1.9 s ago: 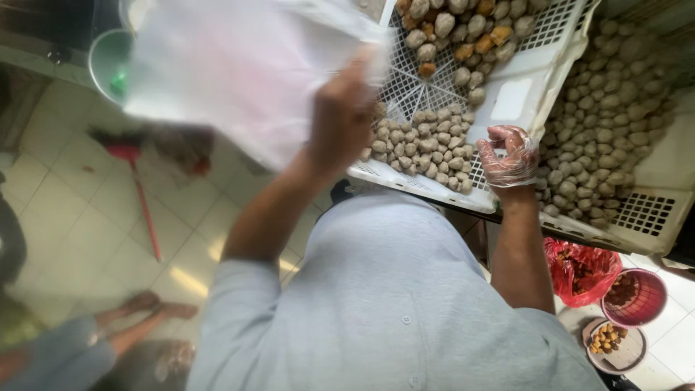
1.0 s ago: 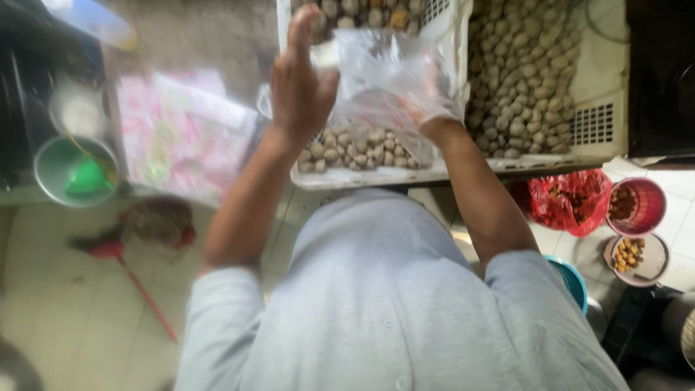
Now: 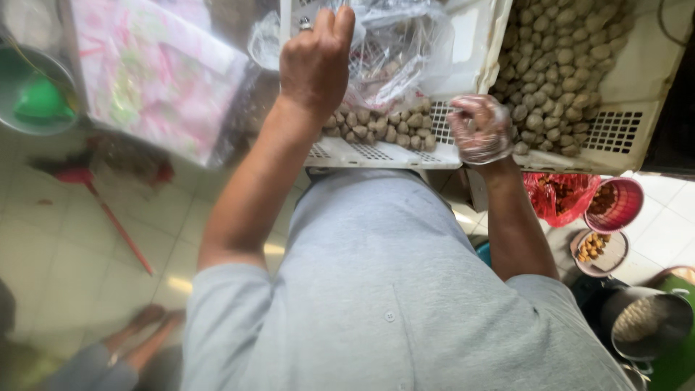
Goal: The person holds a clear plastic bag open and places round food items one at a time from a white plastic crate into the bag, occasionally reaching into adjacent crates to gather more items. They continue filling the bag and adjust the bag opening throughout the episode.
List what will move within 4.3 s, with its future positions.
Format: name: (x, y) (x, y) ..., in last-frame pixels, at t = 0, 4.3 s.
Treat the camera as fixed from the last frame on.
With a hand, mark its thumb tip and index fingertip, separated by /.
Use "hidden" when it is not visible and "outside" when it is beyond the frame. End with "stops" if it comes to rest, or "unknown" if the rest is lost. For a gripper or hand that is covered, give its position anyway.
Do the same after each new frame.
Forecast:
clear plastic bag: (393, 52) (409, 24)
left hand: (333, 33)/(339, 20) (359, 14)/(366, 13)
right hand: (447, 109)/(453, 103) (419, 93)/(407, 76)

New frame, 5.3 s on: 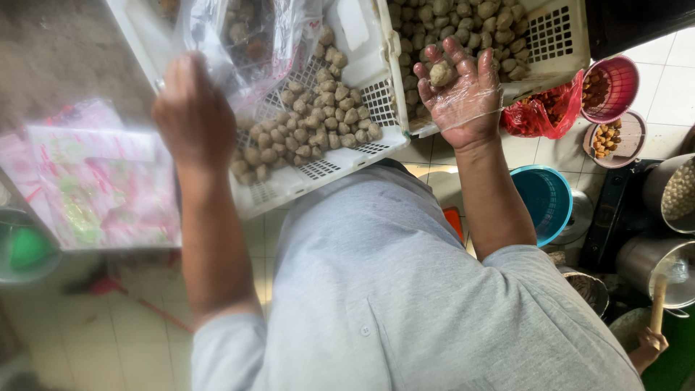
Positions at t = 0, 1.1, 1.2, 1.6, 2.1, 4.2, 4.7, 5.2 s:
clear plastic bag: (255, 46) (270, 39) (275, 35) (278, 31) (282, 27) hidden (321, 78) (318, 76)
large grey meatball: (442, 74) outside outside outside hidden hidden hidden hidden
left hand: (188, 86)/(201, 65) (268, 94)/(275, 81) (269, 96)/(274, 83) (277, 100)/(276, 86) (272, 93)/(264, 69) unknown

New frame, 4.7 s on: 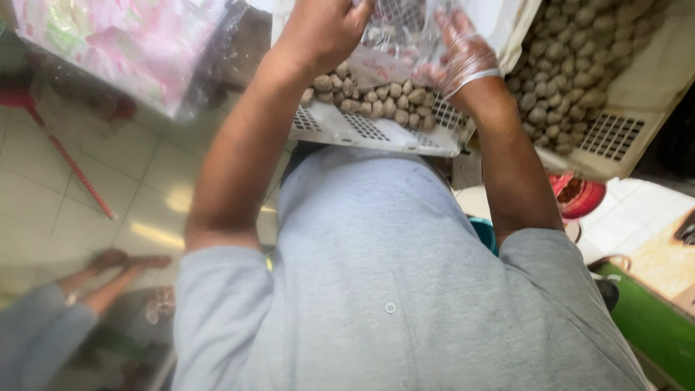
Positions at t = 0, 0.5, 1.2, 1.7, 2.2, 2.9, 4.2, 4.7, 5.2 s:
clear plastic bag: (396, 38) (397, 35) (397, 29) (411, 20) (408, 27) (403, 35) (385, 39) (394, 27) (391, 33)
right hand: (432, 59)/(450, 11) (368, 84)/(354, 73) (394, 84)/(386, 77) (408, 85)/(398, 74) (376, 118)/(371, 116) (384, 121)/(376, 112) (419, 58)/(423, 41) (415, 110)/(408, 92) (427, 109)/(417, 76)

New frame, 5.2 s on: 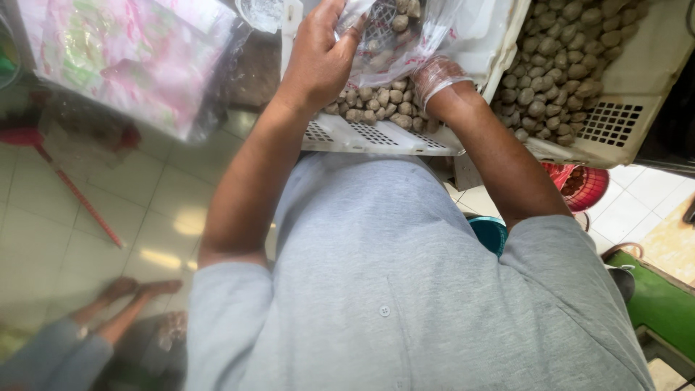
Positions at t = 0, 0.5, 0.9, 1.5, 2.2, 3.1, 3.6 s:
left hand: (362, 19)/(365, 1) (363, 20)/(364, 5) (360, 22)/(363, 1) (358, 14)/outside (351, 17)/(357, 19) (352, 6)/(356, 28) (370, 23)/(370, 3)
right hand: (433, 110)/(420, 79) (425, 73)/(421, 64) (416, 93)/(403, 87) (422, 71)/(414, 67) (425, 92)/(418, 79) (391, 100)/(404, 97) (411, 118)/(401, 105)

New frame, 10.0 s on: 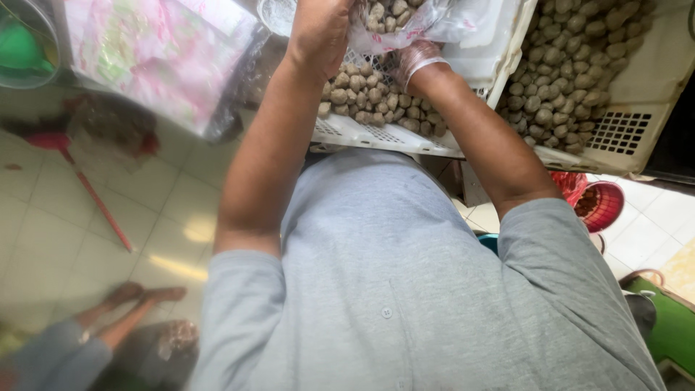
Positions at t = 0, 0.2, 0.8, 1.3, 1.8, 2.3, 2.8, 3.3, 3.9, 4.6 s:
clear plastic bag: hidden (396, 29) (406, 27) (407, 26) (387, 41) (403, 29) (409, 16) (403, 32) (405, 27) (396, 29)
right hand: (393, 62)/(389, 45) (381, 58)/(373, 50) (402, 107)/(393, 101) (364, 66)/(364, 35) (405, 19)/(398, 2) (394, 85)/(392, 75) (402, 100)/(396, 94) (427, 101)/(405, 89) (426, 102)/(407, 81) (409, 75)/(411, 63)

